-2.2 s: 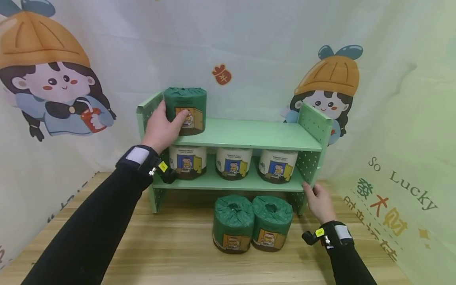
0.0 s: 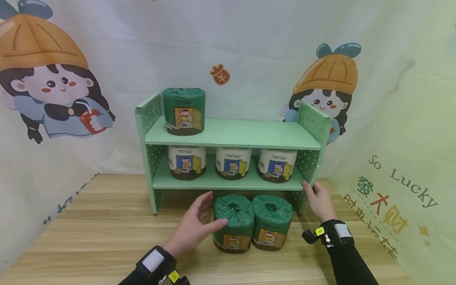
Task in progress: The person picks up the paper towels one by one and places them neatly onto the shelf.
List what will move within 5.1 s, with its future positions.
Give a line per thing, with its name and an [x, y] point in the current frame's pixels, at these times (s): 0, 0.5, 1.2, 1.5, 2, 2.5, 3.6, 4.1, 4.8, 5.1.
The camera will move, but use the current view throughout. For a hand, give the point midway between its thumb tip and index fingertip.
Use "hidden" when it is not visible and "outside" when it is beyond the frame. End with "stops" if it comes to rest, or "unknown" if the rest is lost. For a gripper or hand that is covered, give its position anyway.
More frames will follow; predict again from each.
green-wrapped paper roll: [233, 223] [233, 224] [232, 225] [231, 226] [230, 227] [229, 229] [228, 217] [228, 194] [229, 142] [232, 131]
left hand: [214, 201] [222, 210] [221, 214] [221, 214] [220, 216] [220, 216] [215, 205] [214, 183] [215, 134] [217, 125]

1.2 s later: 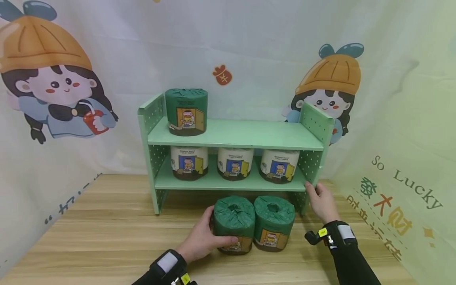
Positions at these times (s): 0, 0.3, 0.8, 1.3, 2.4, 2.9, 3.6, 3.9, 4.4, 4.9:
green-wrapped paper roll: [234, 226] [233, 226] [232, 228] [231, 229] [230, 218] [230, 194] [232, 142] [235, 131] [236, 129] [234, 120]
left hand: [223, 214] [223, 215] [223, 216] [222, 217] [218, 205] [217, 183] [217, 134] [220, 125] [220, 122] [219, 119]

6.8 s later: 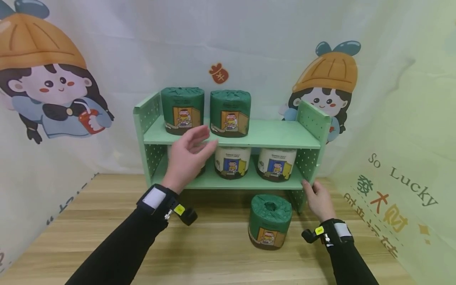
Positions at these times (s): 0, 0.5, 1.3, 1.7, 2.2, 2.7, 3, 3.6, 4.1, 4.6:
green-wrapped paper roll: [270, 222] [270, 222] [270, 222] [270, 222] [270, 223] [269, 223] [269, 223] [269, 222] [271, 218] [277, 196]
left hand: [208, 135] [219, 171] [234, 193] [246, 204] [249, 209] [252, 212] [253, 212] [254, 212] [254, 206] [259, 185]

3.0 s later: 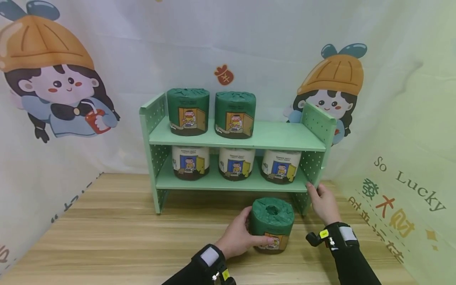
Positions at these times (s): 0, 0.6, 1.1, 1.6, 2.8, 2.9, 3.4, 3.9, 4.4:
green-wrapped paper roll: [272, 226] [272, 225] [274, 220] [281, 198] [285, 136] [286, 134] [286, 129] [285, 124] [283, 121]
left hand: [257, 214] [258, 214] [258, 208] [263, 186] [266, 130] [264, 130] [266, 125] [266, 126] [267, 122]

